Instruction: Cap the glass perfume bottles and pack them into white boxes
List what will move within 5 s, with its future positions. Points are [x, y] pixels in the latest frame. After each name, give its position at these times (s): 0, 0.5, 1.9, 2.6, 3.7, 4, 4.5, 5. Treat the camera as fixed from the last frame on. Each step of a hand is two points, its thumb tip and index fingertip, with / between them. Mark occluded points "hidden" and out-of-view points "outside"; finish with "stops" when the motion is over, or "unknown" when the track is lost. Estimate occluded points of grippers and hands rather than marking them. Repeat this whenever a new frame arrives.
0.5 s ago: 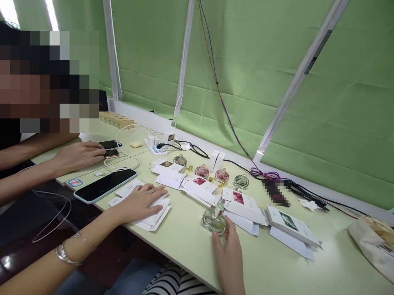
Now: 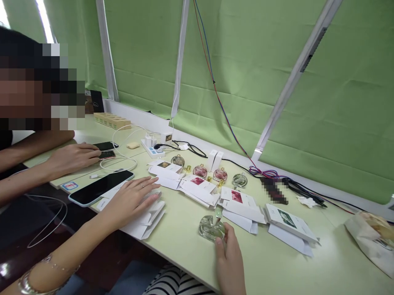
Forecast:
small silver bottle cap: [219, 213] [215, 220] [183, 220] hidden [182, 219] stops
left hand: [158, 197]/[161, 188] [216, 227]/[222, 216] [186, 223]/[191, 210] [211, 223]/[215, 228] [214, 217]/[217, 224] [214, 216]/[217, 224] [216, 225]/[216, 220] [220, 239]/[216, 235]
right hand: [220, 235]/[221, 224] [212, 239]/[211, 227] [210, 241]/[211, 232] [210, 241]/[209, 231] [211, 238]/[209, 227] [211, 237]/[209, 229] [211, 237]/[209, 231] [213, 225]/[215, 224]

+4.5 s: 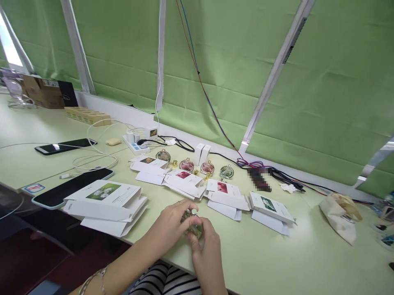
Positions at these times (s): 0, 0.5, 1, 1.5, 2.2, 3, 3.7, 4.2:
round pale green glass perfume bottle: [194, 228] [181, 223] [183, 228] [181, 232] [179, 229] [138, 182] [138, 177] [138, 177]
small silver bottle cap: [163, 215] [163, 215] [163, 215] [163, 215] [160, 199] hidden hidden hidden
small silver spray top: hidden hidden hidden hidden [190, 246] hidden hidden [140, 193]
left hand: [197, 218]/[198, 213] [201, 231]/[198, 227] [202, 236]/[199, 228] [202, 255]/[202, 220] [162, 202]/[170, 196] [131, 179]/[138, 179] [153, 193]/[154, 199] [139, 179]/[149, 167]
right hand: [193, 229]/[191, 224] [194, 218]/[197, 217] [194, 216]/[202, 222] [217, 185]/[220, 194] [199, 256]/[198, 255] [152, 197]/[146, 197] [161, 203]/[155, 200] [154, 202]/[152, 200]

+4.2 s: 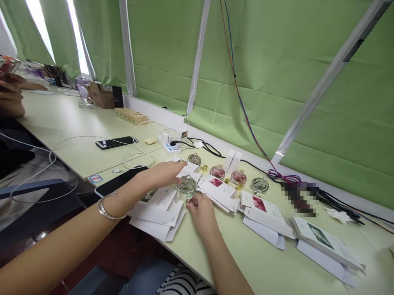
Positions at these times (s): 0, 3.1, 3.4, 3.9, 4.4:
white perfume box with green picture: [230, 160] [253, 189] [258, 261] [273, 251] [272, 256]
left hand: [180, 181]/[187, 169] [236, 187]/[259, 170] [241, 270]/[290, 264] [284, 268]/[278, 232] [268, 261]/[262, 245]
right hand: [191, 205]/[189, 203] [246, 257]/[255, 238] [229, 260]/[267, 238] [238, 246]/[270, 237] unknown

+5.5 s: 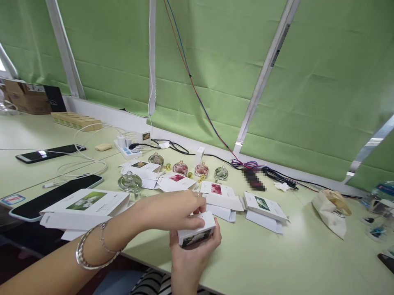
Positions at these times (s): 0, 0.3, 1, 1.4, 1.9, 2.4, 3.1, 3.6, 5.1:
white perfume box with green picture: [197, 231] [197, 231] [195, 233] [194, 233] [184, 234] [179, 223] [174, 230] [185, 228] [185, 226]
left hand: [200, 221]/[200, 220] [194, 231]/[200, 221] [198, 235]/[198, 226] [190, 237]/[194, 224] [184, 213]/[199, 231] [187, 212]/[193, 204] [192, 213]/[195, 205] [182, 203]/[193, 207] [177, 245]/[176, 216]

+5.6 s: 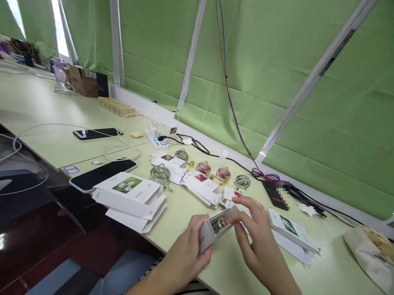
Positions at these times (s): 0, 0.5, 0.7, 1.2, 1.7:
white perfume box with green picture: [216, 228] [219, 231] [227, 233] [210, 236] [220, 246]
round pale green glass perfume bottle: [219, 225] [221, 224] [230, 229] [220, 233] [211, 236]
left hand: [204, 246]/[209, 218] [206, 249]/[211, 220] [206, 237]/[214, 225] [200, 231]/[207, 228] [204, 223]/[205, 223]
right hand: [239, 226]/[230, 227] [205, 245]/[228, 231] [215, 238]/[233, 228] [217, 258]/[211, 231] [225, 268]/[220, 237]

